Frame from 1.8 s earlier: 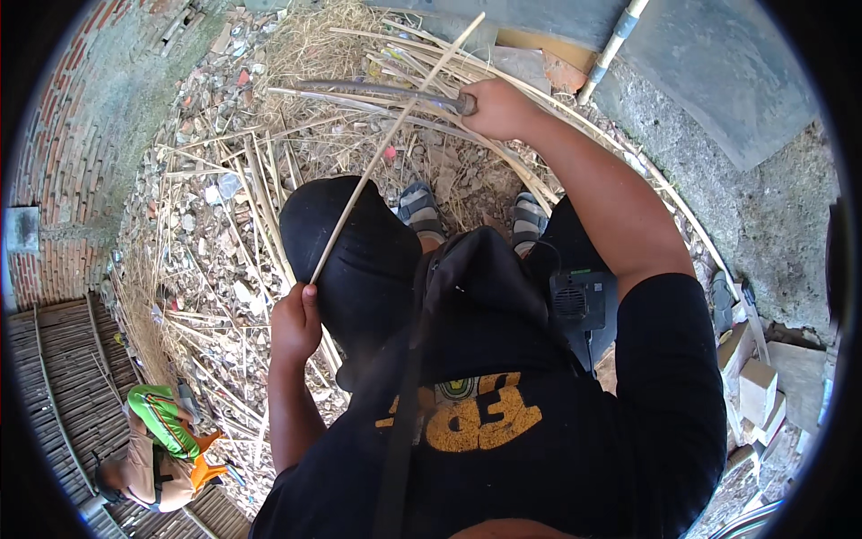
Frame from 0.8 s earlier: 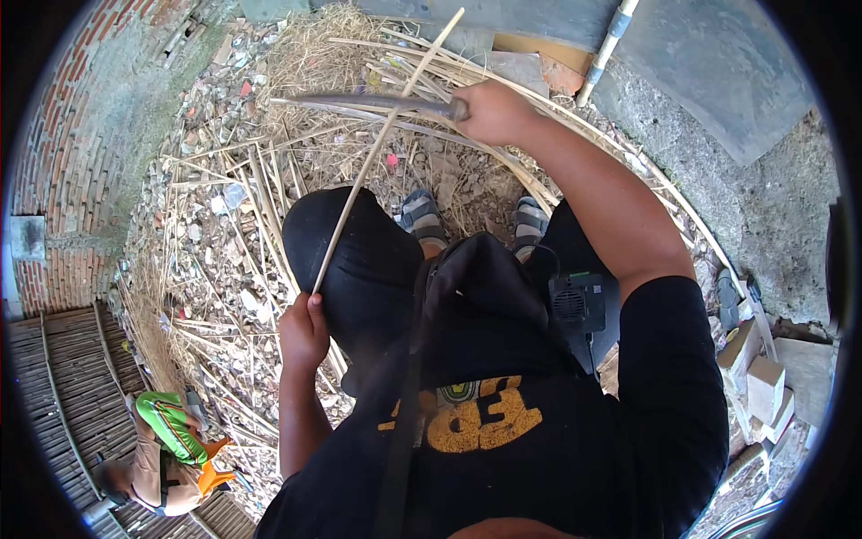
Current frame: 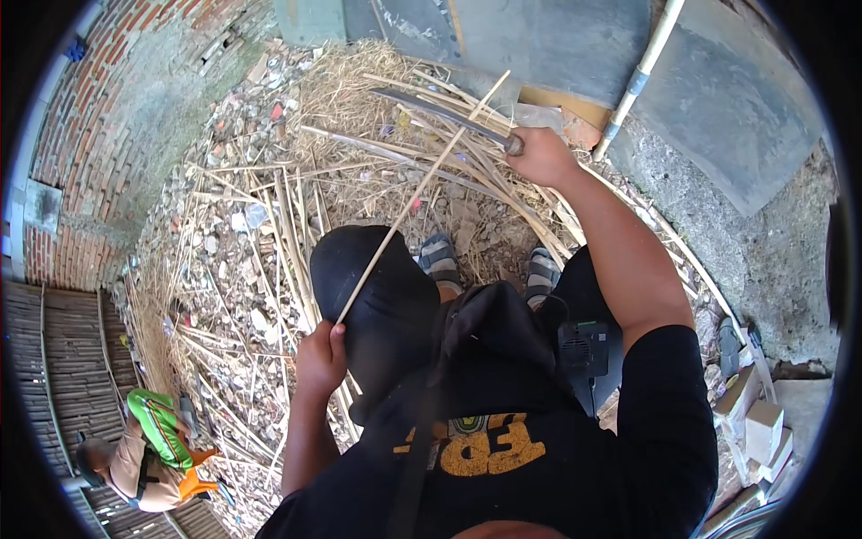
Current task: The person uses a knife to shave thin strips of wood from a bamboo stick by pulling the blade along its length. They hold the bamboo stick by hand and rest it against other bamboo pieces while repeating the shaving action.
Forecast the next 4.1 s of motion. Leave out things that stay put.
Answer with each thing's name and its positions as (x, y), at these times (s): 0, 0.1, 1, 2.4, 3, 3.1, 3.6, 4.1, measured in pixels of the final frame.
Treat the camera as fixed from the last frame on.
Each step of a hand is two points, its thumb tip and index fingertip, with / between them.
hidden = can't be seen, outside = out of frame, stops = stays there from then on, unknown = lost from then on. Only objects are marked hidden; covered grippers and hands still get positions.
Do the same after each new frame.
long knife with wooden handle: (458, 119) (455, 116) (440, 139) (428, 170) (465, 121) (471, 121) (459, 138) (419, 178)
right hand: (507, 159)/(511, 144) (509, 159)/(511, 143) (507, 166)/(503, 158) (502, 179)/(499, 171) (519, 154)/(516, 146) (524, 154)/(518, 146) (507, 169)/(507, 158) (493, 188)/(487, 177)

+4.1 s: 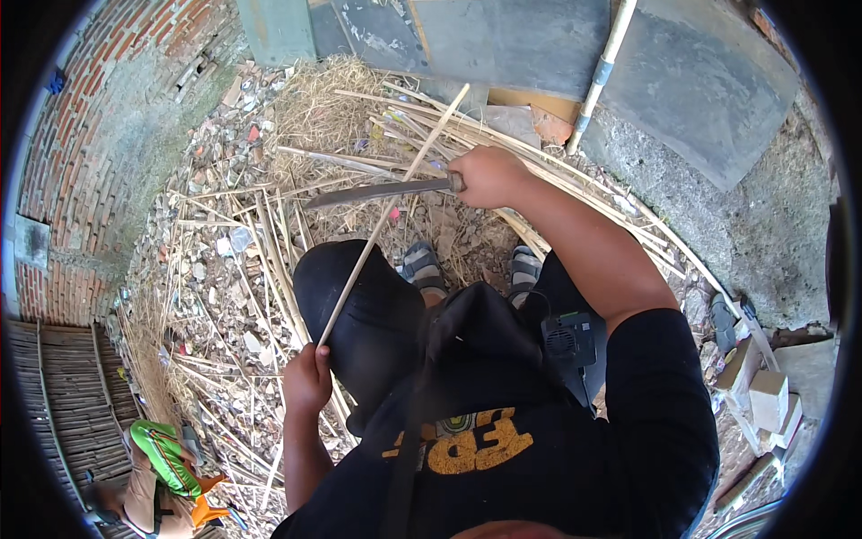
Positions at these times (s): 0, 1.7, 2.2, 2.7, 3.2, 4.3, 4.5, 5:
long knife with wooden handle: (396, 187) (410, 150) (409, 141) (457, 113) (458, 103) (411, 123) (416, 112) (448, 83)
thin bamboo stick: (369, 245) (369, 240) (368, 239) (381, 244) (361, 234) (384, 245) (384, 244) (398, 240)
left hand: (322, 345)/(317, 361) (323, 342)/(320, 360) (325, 344)/(320, 363) (330, 346)/(316, 336) (321, 332)/(316, 331) (328, 347)/(322, 355) (330, 353)/(323, 358) (344, 349)/(337, 348)
right hand: (469, 191)/(463, 181) (477, 170)/(477, 160) (470, 167)/(472, 154) (473, 147)/(481, 129) (480, 143)/(494, 131) (452, 184)/(452, 176) (453, 179)/(452, 171) (459, 165)/(453, 162)

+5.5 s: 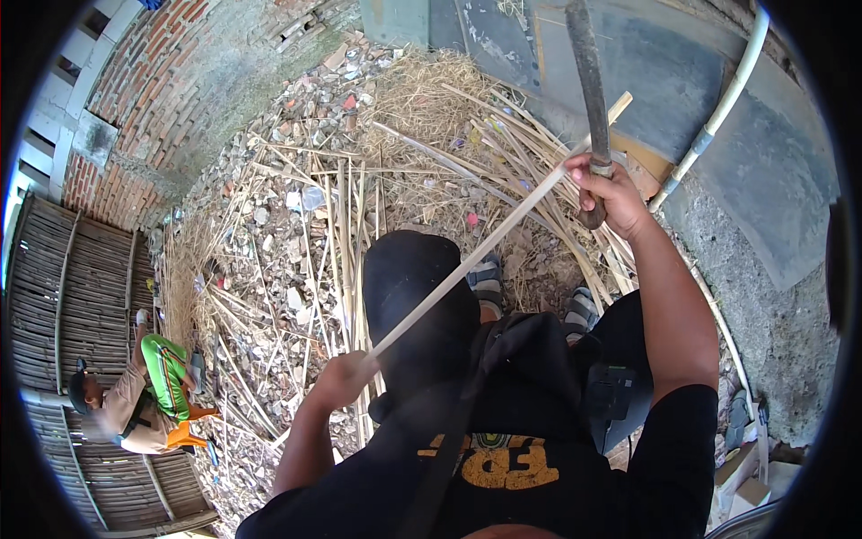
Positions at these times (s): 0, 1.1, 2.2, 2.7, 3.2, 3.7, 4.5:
long knife with wooden handle: (595, 110) (478, 217) (477, 228) (514, 160) (496, 187) (476, 210) (517, 158)
thin bamboo stick: (474, 257) (458, 248) (461, 244) (456, 240) (457, 243) (453, 248) (460, 243)
left hand: (376, 364)/(369, 373) (374, 334)/(372, 349) (382, 327)/(375, 343) stops
right hand: (573, 174)/(568, 170) (533, 234)/(541, 217) (539, 242)/(544, 231) (557, 202)/(560, 192) (550, 220)/(551, 207) (537, 236)/(536, 220) (554, 207)/(565, 194)

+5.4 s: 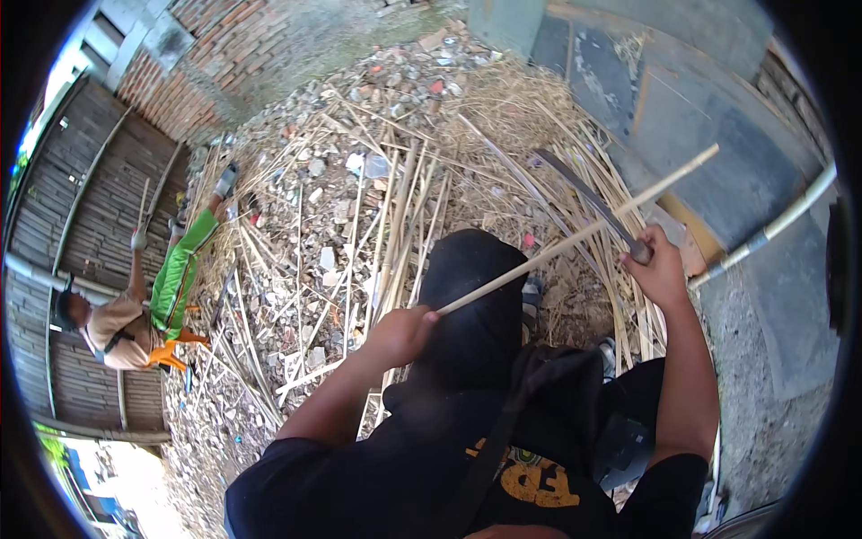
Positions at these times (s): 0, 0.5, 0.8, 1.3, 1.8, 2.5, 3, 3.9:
long knife with wooden handle: (602, 210) (597, 203) (588, 216) (581, 221) (577, 219) (578, 229) (574, 224) (578, 220)
right hand: (624, 251)/(642, 241) (620, 257)/(632, 242) (619, 270)/(627, 247) (621, 268)/(627, 245) (619, 269)/(626, 251) stops

